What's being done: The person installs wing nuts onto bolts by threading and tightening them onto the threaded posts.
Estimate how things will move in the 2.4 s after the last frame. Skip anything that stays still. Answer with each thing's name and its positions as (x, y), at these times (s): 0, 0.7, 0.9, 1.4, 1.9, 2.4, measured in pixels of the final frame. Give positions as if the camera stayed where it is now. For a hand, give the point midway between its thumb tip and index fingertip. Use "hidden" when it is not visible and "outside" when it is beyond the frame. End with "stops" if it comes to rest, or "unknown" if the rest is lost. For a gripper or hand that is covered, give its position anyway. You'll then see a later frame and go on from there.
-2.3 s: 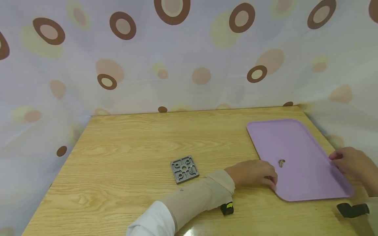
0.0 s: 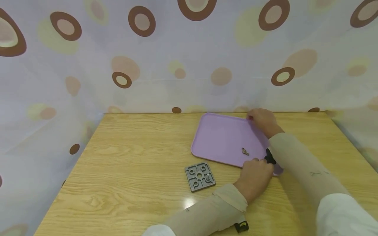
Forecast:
purple plastic tray: (236, 141) (226, 136) stops
left hand: (269, 170) (262, 164) (261, 164) (262, 166) (261, 165) (268, 169)
right hand: (252, 119) (239, 113) (238, 113) (238, 114) (238, 115) (236, 118)

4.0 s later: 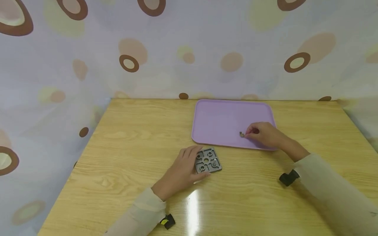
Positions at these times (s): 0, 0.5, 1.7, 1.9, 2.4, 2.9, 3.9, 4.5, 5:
small metal wing nut: (243, 135) (248, 137) (216, 156) stops
right hand: (249, 135) (254, 136) (223, 154) (222, 155) (222, 155) (222, 156) (222, 159) (218, 156) (219, 156)

